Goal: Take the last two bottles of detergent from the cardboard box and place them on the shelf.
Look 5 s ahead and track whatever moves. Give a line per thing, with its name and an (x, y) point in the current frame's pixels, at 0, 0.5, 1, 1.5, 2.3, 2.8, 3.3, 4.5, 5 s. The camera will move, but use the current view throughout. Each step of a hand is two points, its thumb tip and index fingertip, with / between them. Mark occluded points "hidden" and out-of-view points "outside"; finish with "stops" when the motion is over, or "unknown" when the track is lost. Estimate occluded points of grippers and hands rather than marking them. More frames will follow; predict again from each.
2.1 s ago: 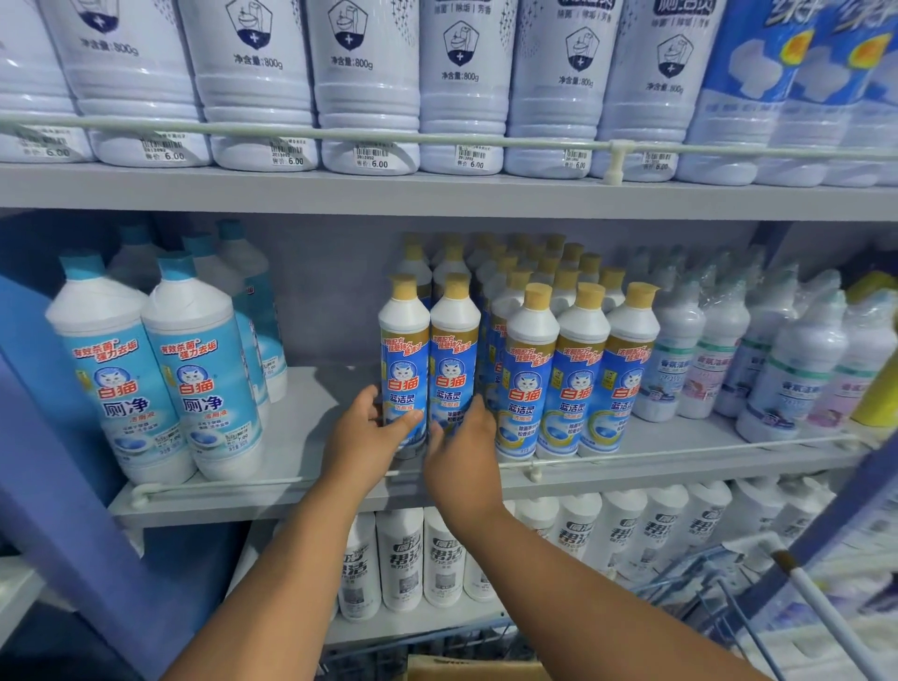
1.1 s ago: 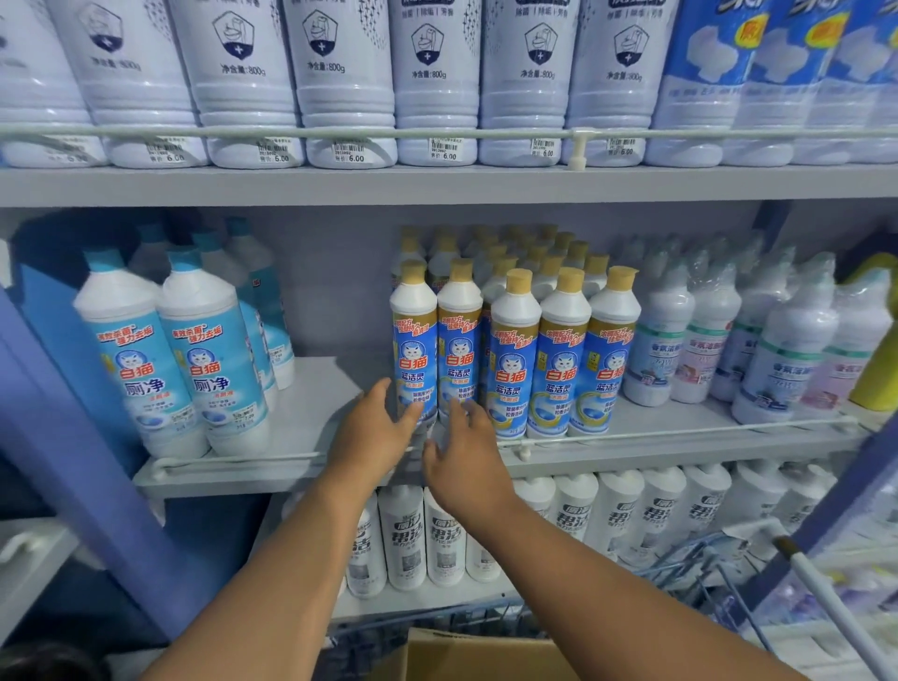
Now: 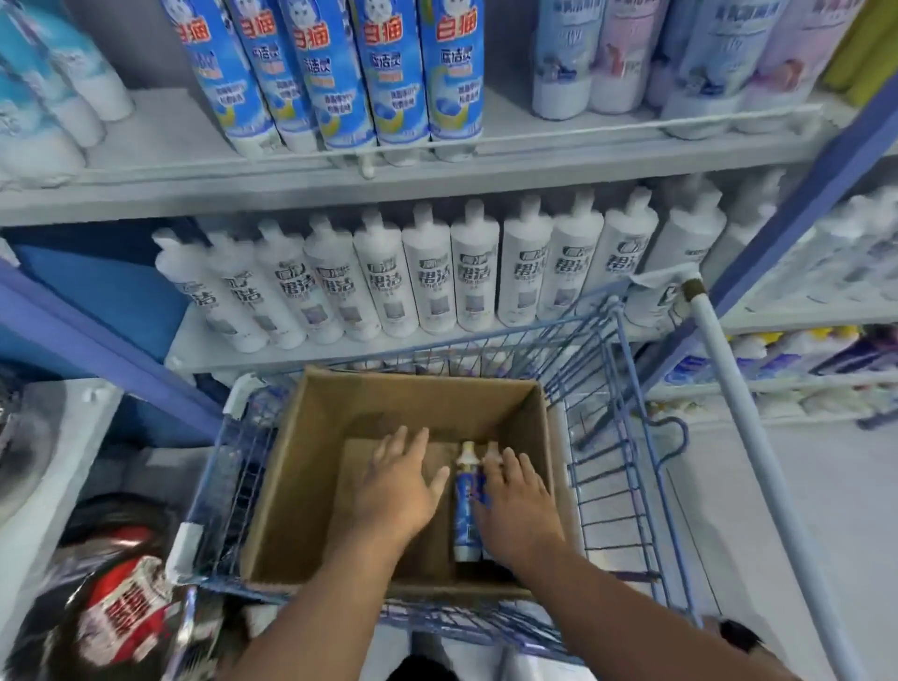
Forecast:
blue detergent bottle with yellow cap: (467, 503) (463, 482) (469, 486) (439, 497) (400, 470) (277, 369) (30, 67) outside outside
blue detergent bottle with yellow cap: (491, 484) (487, 480) (495, 483) (489, 499) (467, 475) (411, 355) (277, 142) outside (229, 13)
left hand: (444, 462)/(422, 423) (463, 504)/(452, 478) (482, 494)/(472, 508) (456, 501)/(437, 494) (420, 472)/(395, 463) (332, 361)/(267, 333) (183, 122)/(121, 104) (188, 34)/(105, 2) (207, 119)/(160, 60)
right hand: (475, 493)/(491, 445) (480, 500)/(496, 485) (486, 503)/(502, 500) (475, 500)/(491, 498) (459, 489)/(467, 474) (392, 372)/(414, 331) (247, 168)/(290, 122) (188, 26)/outside (218, 93)/(252, 78)

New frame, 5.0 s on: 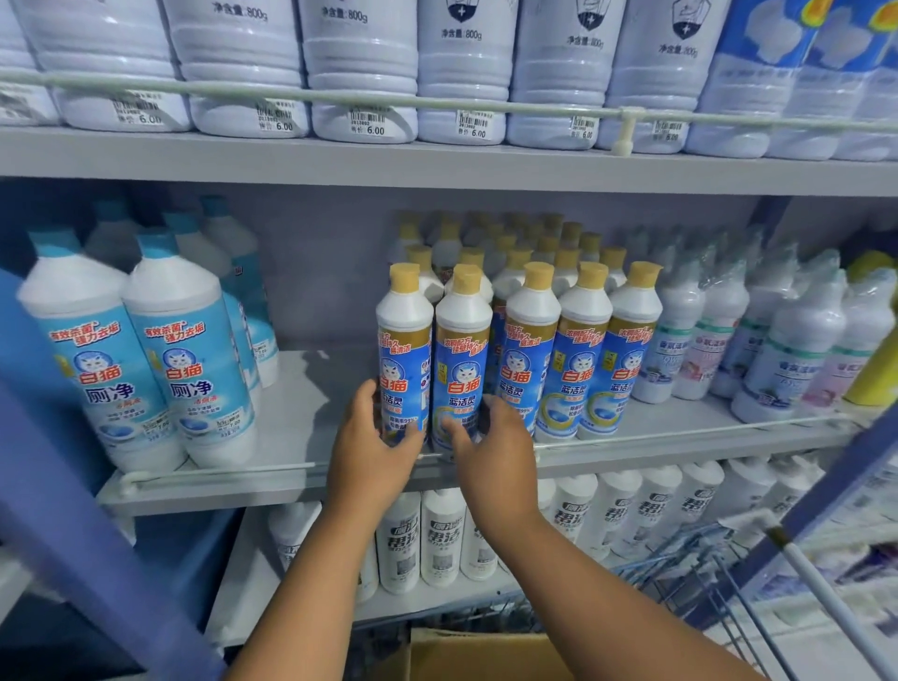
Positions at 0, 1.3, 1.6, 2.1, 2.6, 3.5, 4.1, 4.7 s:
blue detergent bottle with yellow cap: (404, 358) (419, 357) (420, 358) (420, 358) (420, 358) (419, 360) (418, 360) (435, 360)
left hand: (421, 427)/(388, 382) (436, 417)/(400, 383) (438, 417)/(407, 396) (436, 418)/(408, 398) (436, 419)/(406, 398) (436, 420)/(407, 399) (439, 420)/(410, 398) (440, 334)/(430, 333)
right hand: (444, 414)/(465, 399) (484, 382)/(512, 402) (521, 258)/(531, 255) (482, 276)/(490, 281) (523, 282)/(534, 277) (623, 278)/(619, 269) (645, 281)/(636, 269) (609, 388)/(609, 343)

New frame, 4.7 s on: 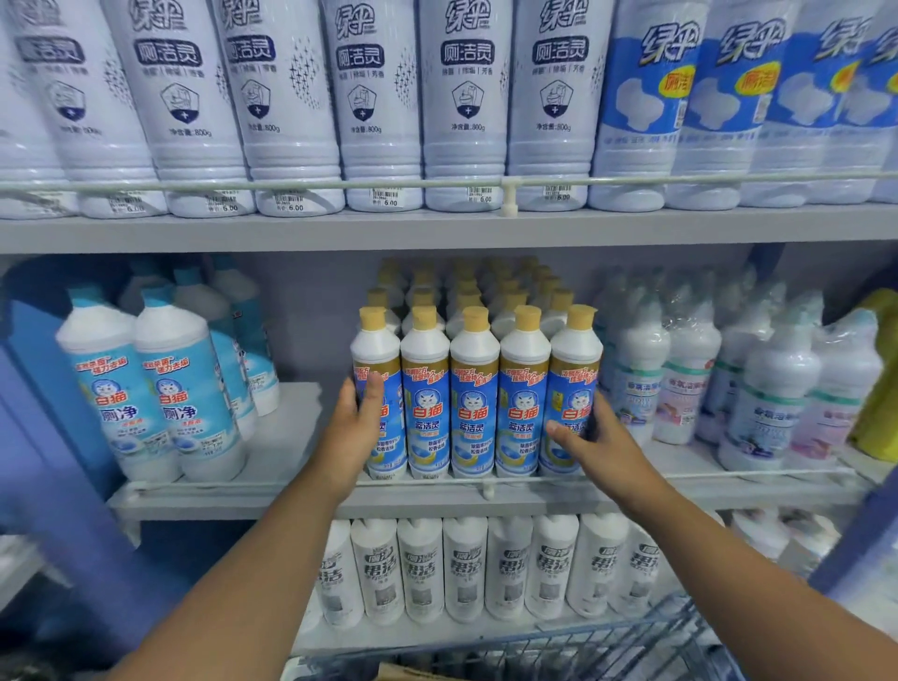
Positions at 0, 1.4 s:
left hand: (377, 371)/(383, 369) (349, 367)/(395, 374)
right hand: (545, 426)/(558, 383) (589, 358)/(546, 366)

